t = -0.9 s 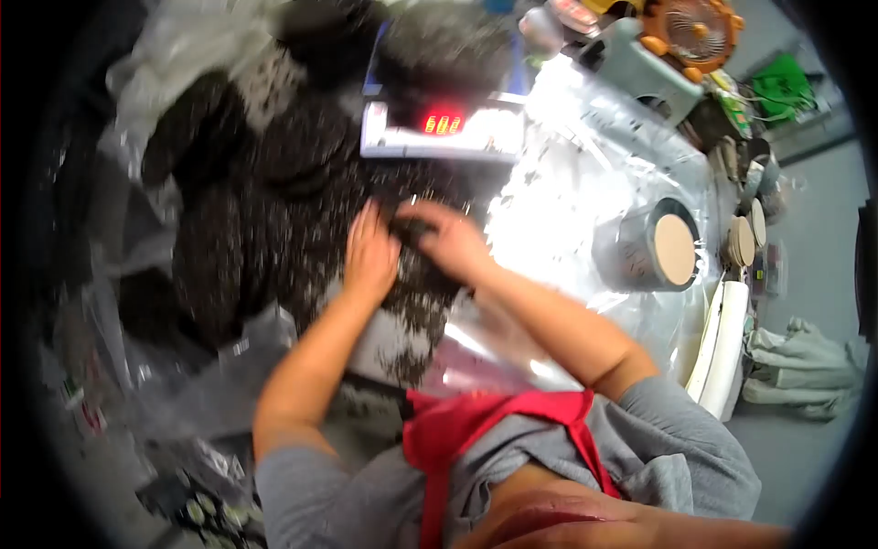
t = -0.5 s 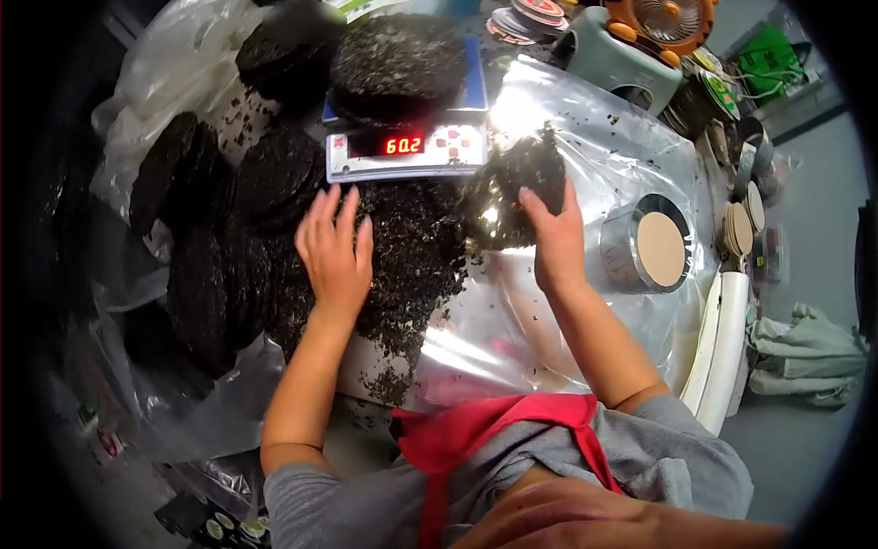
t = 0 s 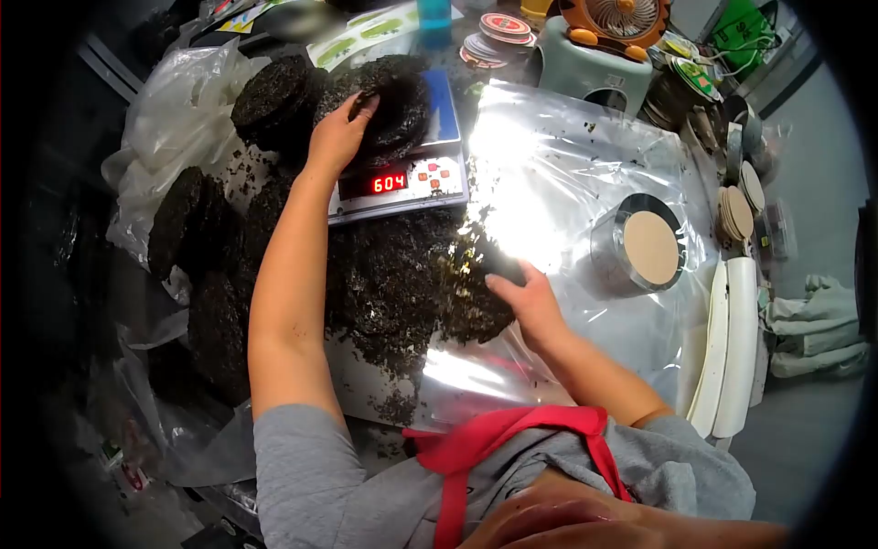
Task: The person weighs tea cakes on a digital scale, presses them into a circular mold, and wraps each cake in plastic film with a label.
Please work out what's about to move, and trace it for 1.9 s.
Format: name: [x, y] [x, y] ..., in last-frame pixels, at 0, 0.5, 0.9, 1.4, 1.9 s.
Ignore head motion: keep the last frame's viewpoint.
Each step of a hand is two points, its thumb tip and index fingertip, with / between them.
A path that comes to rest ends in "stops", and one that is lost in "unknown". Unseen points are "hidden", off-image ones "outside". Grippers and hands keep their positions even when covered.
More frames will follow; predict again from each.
dark round tea cake with ragged edge: [479, 290] [460, 299] [489, 329] [535, 367] [620, 265]
left hand: [383, 109]/[371, 100] [406, 140]/[381, 101] [397, 143]/[397, 99] [387, 111]/[382, 81] [566, 247]/[561, 225]
right hand: [487, 282]/[485, 263] [478, 290]/[475, 275] [501, 320]/[496, 300] [548, 364]/[543, 342] [665, 294]/[650, 263]

